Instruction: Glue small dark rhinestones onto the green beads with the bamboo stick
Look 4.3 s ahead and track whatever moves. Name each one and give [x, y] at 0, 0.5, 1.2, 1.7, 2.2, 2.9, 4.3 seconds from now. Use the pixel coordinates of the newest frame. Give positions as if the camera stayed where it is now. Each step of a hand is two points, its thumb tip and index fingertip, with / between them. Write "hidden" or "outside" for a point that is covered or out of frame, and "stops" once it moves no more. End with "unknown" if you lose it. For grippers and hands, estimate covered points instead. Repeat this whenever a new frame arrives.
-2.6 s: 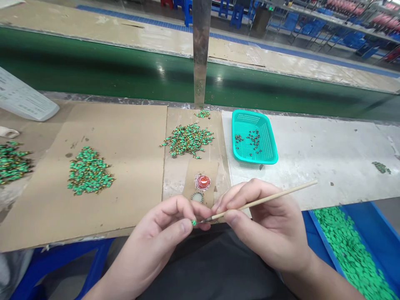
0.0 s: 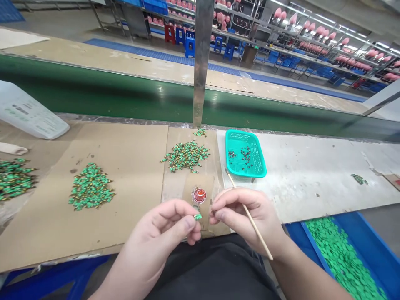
bamboo stick with dark tip: [249, 215] [245, 221] [242, 227] [245, 220] [245, 235] [240, 232] [237, 201]
small green bead: [198, 217] [204, 224] [204, 228] [202, 228] [203, 235] [202, 229] hidden
small dark rhinestone: [211, 214] [211, 221] [207, 228] [206, 227] [208, 235] [205, 228] hidden
left hand: [206, 217]/[198, 226] [203, 221]/[197, 239] [203, 223]/[196, 242] [200, 221]/[194, 242] [186, 239]/[199, 242] [189, 233]/[198, 236] [231, 222]/[216, 224]
right hand: [211, 218]/[211, 215] [208, 224]/[210, 226] [210, 231]/[205, 236] [208, 226]/[209, 227] [207, 237]/[207, 241] [207, 229]/[206, 236] [220, 215]/[210, 190]

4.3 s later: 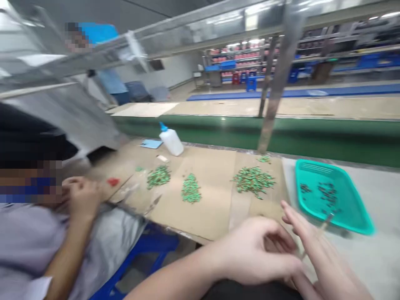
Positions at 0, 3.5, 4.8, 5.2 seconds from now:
bamboo stick with dark tip: [316, 238] [268, 288] hidden outside
small knife with white wrapped handle: [162, 158] [331, 285] [335, 269] [330, 277]
left hand: [310, 256]/[287, 252] [290, 287]/outside unknown
right hand: [289, 248]/[279, 213] [321, 280]/[317, 287] [319, 257]/[326, 275] [321, 274]/[323, 280]

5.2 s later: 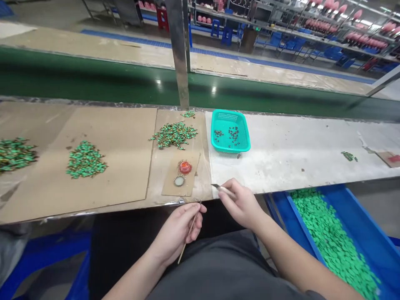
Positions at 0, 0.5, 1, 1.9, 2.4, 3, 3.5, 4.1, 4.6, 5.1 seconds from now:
bamboo stick with dark tip: [189, 232] [192, 220] [192, 223] [191, 225] stops
small knife with white wrapped handle: [226, 191] [219, 204] [216, 202] [215, 206] [216, 206] [216, 207] [217, 207] [218, 202] stops
right hand: [221, 192]/[221, 195] [216, 201]/[215, 206] [213, 200]/[213, 208] [211, 202]/[212, 209] [212, 201]/[213, 209] [213, 204]/[213, 211] [214, 202]/[214, 210] stops

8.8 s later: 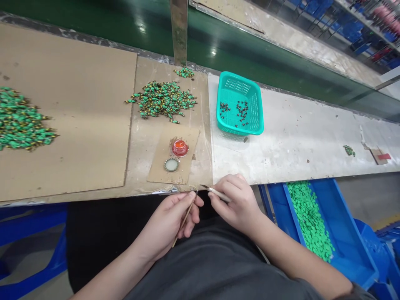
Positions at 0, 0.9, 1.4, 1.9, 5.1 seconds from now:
bamboo stick with dark tip: [184, 221] [151, 221] [158, 219] [164, 217] hidden
small knife with white wrapped handle: [217, 193] [239, 191] [234, 201] [236, 188] [66, 47]
left hand: [208, 194]/[202, 205] [162, 203]/[168, 214] unknown
right hand: [212, 191]/[213, 200] [238, 187]/[238, 201] [239, 196]/[233, 208] [238, 186]/[234, 194] unknown

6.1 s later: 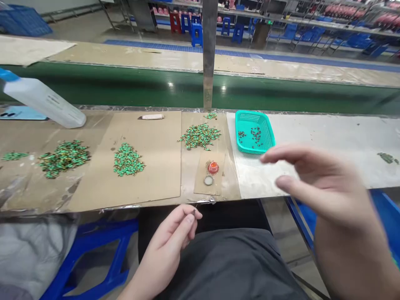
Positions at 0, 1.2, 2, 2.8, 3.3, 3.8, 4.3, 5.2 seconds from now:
bamboo stick with dark tip: [187, 228] [265, 170] [252, 173] [247, 156] [241, 155] stops
left hand: [197, 210]/[200, 219] [152, 183]/[155, 191] [136, 171]/[141, 177] [190, 182]/[189, 189] [188, 176]/[186, 183] [187, 178]/[186, 185] [190, 182]/[187, 187] [192, 187]/[187, 192]

